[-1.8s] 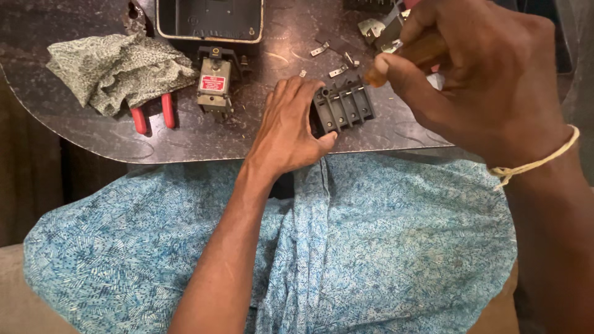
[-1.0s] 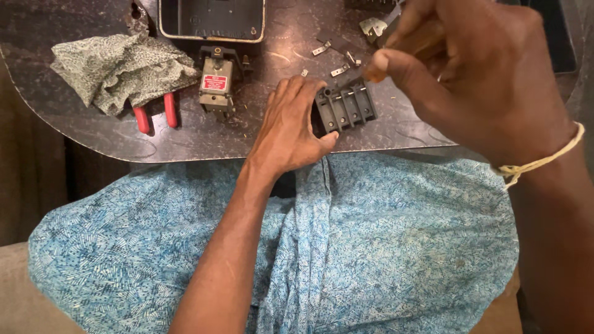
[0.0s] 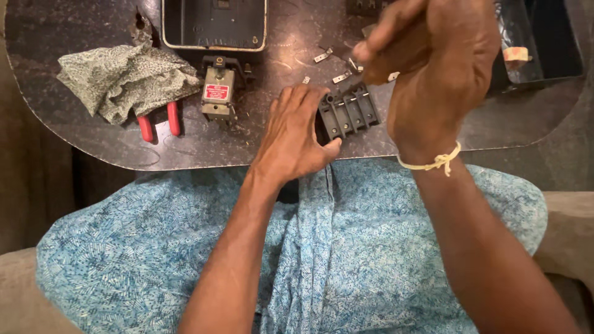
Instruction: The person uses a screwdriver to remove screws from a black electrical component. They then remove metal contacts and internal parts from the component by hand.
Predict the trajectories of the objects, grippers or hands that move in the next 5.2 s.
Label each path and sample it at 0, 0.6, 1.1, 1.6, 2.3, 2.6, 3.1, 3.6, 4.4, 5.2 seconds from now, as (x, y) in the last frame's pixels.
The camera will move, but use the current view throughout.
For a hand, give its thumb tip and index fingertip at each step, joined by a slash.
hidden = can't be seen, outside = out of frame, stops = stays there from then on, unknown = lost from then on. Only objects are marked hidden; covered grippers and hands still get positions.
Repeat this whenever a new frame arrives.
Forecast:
amber-handled screwdriver: (381, 67) (414, 49) (393, 68) (382, 60) (377, 71) (376, 70) (379, 70) (425, 66) (415, 68) (398, 59)
right hand: outside/(398, 32) outside/(404, 54) outside/(415, 50) (376, 59)/(379, 29) (400, 68)/(420, 50) (395, 66)/(409, 55) (394, 64)/(412, 46) (448, 43)/(460, 39) (434, 48)/(459, 30) outside/(410, 17)

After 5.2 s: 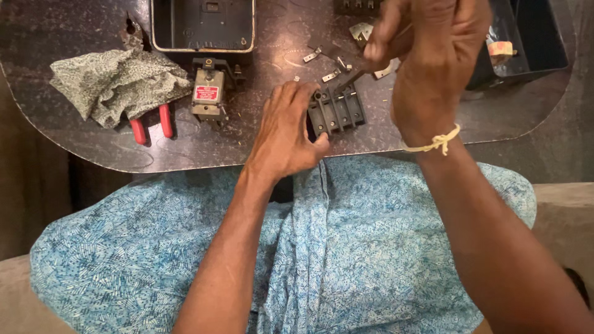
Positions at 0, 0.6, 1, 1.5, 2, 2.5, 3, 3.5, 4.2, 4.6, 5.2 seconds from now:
amber-handled screwdriver: (382, 59) (371, 68) (374, 70) (370, 62) (387, 69) (380, 53) (384, 71) (386, 73) (388, 71) (425, 62) (420, 67)
right hand: outside/(392, 20) (393, 1)/(393, 61) (402, 16)/(375, 61) outside/(378, 15) (409, 41)/(427, 36) (383, 48)/(390, 14) (401, 56)/(401, 49) (404, 54)/(432, 30) (402, 71)/(410, 48) (444, 49)/(468, 29) (432, 60)/(458, 38)

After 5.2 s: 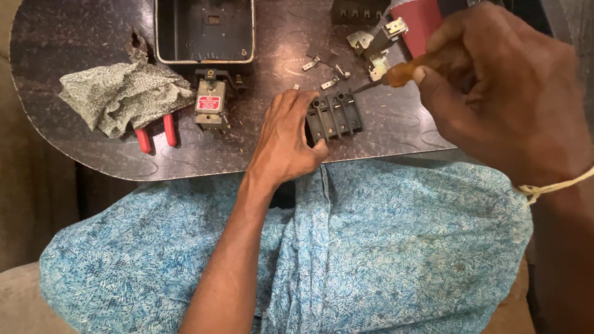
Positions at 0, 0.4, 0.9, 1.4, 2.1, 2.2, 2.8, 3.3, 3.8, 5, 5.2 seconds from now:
amber-handled screwdriver: (409, 71) (405, 85) (388, 72) (389, 70) (396, 73) (398, 70) (389, 61) (375, 61) (381, 76) (367, 72) (380, 64)
right hand: (421, 64)/(443, 43) (419, 91)/(432, 74) (400, 43)/(416, 25) (399, 43)/(416, 20) (394, 74)/(413, 52) (392, 65)/(416, 46) (464, 5)/(422, 38) outside/(395, 49) (421, 10)/(390, 63) (374, 58)/(406, 4) (369, 79)/(386, 36)

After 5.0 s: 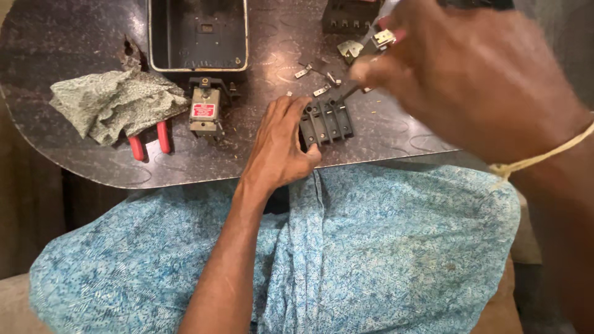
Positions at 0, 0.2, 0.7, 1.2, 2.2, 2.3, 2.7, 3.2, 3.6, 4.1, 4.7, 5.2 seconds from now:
amber-handled screwdriver: (362, 80) (374, 72) (382, 80) (390, 84) (379, 92) (375, 92) (362, 82) (362, 88) (361, 84) (373, 87) (358, 78) (361, 84)
right hand: (368, 66)/(397, 15) (365, 87)/(380, 46) (403, 76)/(412, 59) (405, 83)/(429, 67) (387, 87)/(422, 68) (386, 91)/(423, 69) (371, 83)/(376, 63) (373, 81)/(408, 68) (354, 89)/(377, 65) (368, 94)/(401, 61) (363, 86)/(384, 71) (365, 81)/(385, 69)

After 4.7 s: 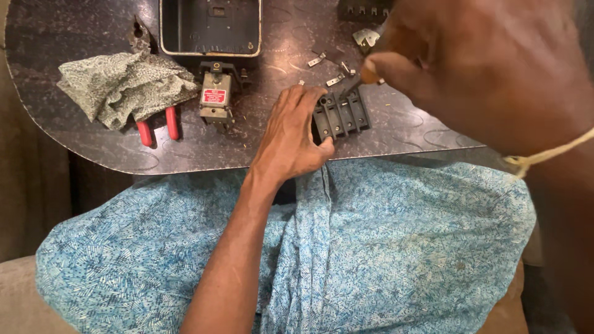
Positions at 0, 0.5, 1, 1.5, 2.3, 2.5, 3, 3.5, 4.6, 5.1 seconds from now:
amber-handled screwdriver: (376, 67) (380, 73) (390, 74) (388, 82) (385, 67) (391, 66) (397, 86) (378, 70) (392, 58) (377, 64)
right hand: (381, 75)/(404, 61) (384, 70)/(406, 58) (405, 79)/(424, 57) (403, 87)/(423, 65) (391, 55)/(405, 28) (407, 45)/(419, 30) (413, 88)/(430, 62) (385, 16)/(376, 14) outside/(397, 60) outside/(387, 34)

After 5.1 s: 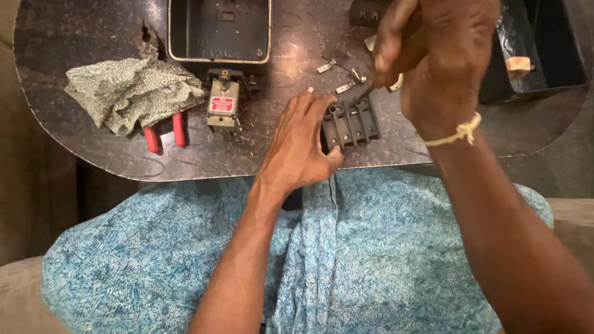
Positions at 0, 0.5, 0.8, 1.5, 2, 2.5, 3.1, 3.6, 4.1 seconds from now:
amber-handled screwdriver: (390, 72) (396, 76) (397, 79) (428, 81) (421, 87) (396, 78) (381, 75) (395, 80) (408, 78)
right hand: outside/(401, 41) (414, 86)/(421, 49) (416, 88)/(422, 61) (457, 84)/(474, 54) (443, 93)/(459, 62) (395, 87)/(415, 59) outside/(400, 36) (464, 28)/(432, 26) (423, 63)/(464, 29)

